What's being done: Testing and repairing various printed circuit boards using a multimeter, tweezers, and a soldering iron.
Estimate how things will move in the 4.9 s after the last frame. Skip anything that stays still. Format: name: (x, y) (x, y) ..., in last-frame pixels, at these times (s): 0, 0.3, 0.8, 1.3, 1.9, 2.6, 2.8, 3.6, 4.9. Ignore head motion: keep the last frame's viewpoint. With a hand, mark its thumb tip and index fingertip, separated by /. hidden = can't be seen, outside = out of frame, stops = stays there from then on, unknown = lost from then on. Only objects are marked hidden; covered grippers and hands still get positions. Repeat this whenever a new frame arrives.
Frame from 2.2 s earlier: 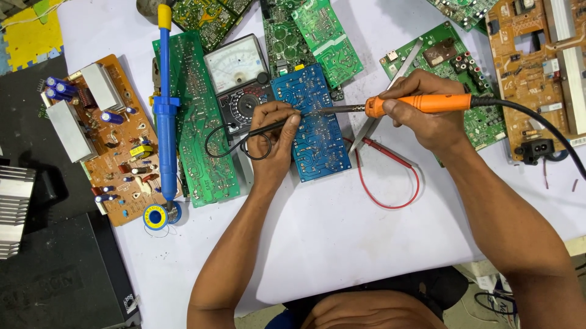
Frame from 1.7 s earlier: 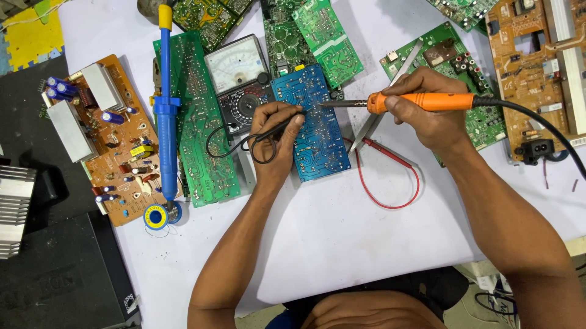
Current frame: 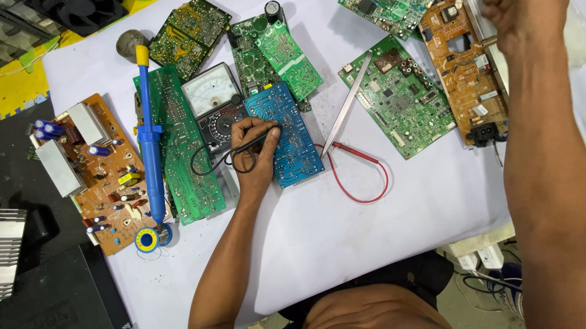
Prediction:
long metal tweezers: (348, 102) (347, 104) (359, 93) (367, 95) (295, 89) (295, 107) (268, 96) (371, 123) (357, 132)
red multimeter probe: (356, 153) (356, 153) (373, 167) (382, 176) (382, 181) stops

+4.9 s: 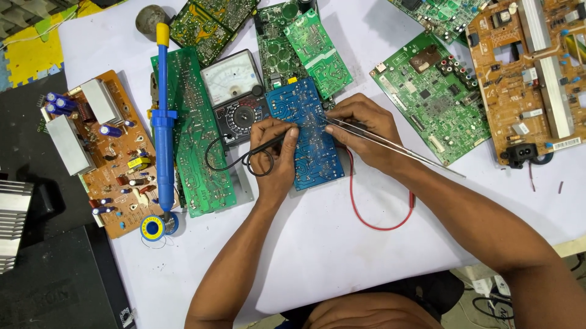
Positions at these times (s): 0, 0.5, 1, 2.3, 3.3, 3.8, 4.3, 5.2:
long metal tweezers: (394, 146) (406, 126) (391, 134) (394, 138) (377, 135) (396, 132) (407, 121) (382, 124)
right hand: (326, 130)/(329, 121) (328, 129)/(328, 122) (326, 134)/(327, 122) (326, 134)/(323, 126) (326, 131)/(324, 120) (326, 129)/(323, 120) (329, 136)/(326, 127) (327, 123)/(325, 110)

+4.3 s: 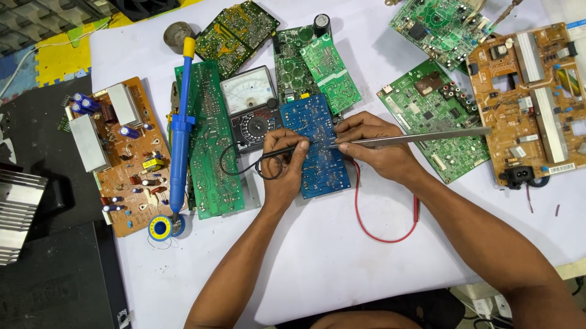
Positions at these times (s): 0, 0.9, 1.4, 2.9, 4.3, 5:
long metal tweezers: (412, 138) (388, 140) (394, 149) (403, 144) (404, 140) (409, 132)
right hand: (338, 148)/(336, 140) (336, 136)/(334, 124) (334, 139)/(332, 125) (336, 131)/(337, 127) (336, 139)/(334, 128) (342, 137)/(340, 136)

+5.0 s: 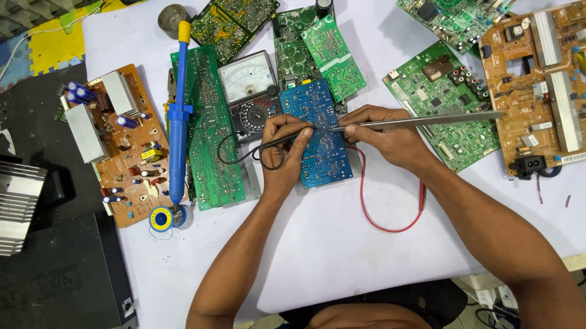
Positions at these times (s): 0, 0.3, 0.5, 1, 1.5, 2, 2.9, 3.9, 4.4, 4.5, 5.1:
long metal tweezers: (417, 122) (421, 120) (419, 119) (411, 141) (407, 138) (403, 134) (409, 137) (412, 143) (412, 138) (415, 135) (418, 135)
blue circuit board: (316, 133) (316, 133) (316, 133) (316, 133) (316, 133) (316, 133) (320, 131) (316, 116) stops
right hand: (345, 127)/(343, 125) (349, 125)/(344, 123) (347, 130)/(345, 128) (340, 150)/(336, 141) (339, 137)/(337, 122) (334, 130)/(333, 118) (341, 141)/(337, 133) (341, 139)/(338, 127) (344, 135)/(340, 126) stops

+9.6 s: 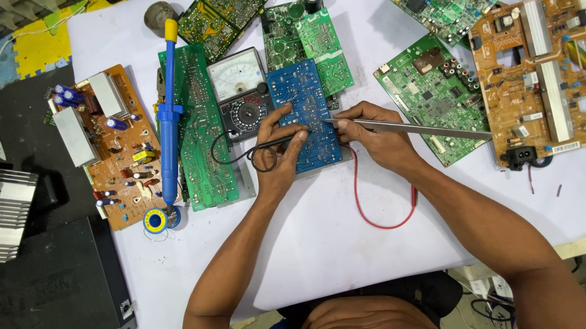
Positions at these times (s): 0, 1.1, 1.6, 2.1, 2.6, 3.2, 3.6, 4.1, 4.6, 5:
long metal tweezers: (408, 128) (409, 130) (408, 123) (402, 110) (403, 128) (403, 125) (406, 125) (399, 124) (402, 122) (397, 131)
blue circuit board: (305, 116) (306, 117) (307, 125) (314, 128) (306, 137) (309, 136) (311, 136) (310, 137) (310, 136) (311, 130)
left hand: (303, 131)/(305, 129) (300, 128)/(303, 126) (299, 127)/(301, 124) (307, 129)/(306, 125) (304, 127)/(304, 121) (305, 130)/(305, 126) (304, 129)/(305, 125) (301, 128)/(301, 125) (296, 127)/(300, 127) (292, 126)/(296, 130)
right hand: (337, 124)/(335, 121) (336, 126)/(334, 125) (333, 121)/(332, 117) (333, 107)/(332, 107) (333, 122)/(330, 120) (335, 119)/(333, 122) (336, 118)/(334, 117) (333, 120)/(332, 115) (333, 122)/(335, 125) (330, 123)/(329, 119)

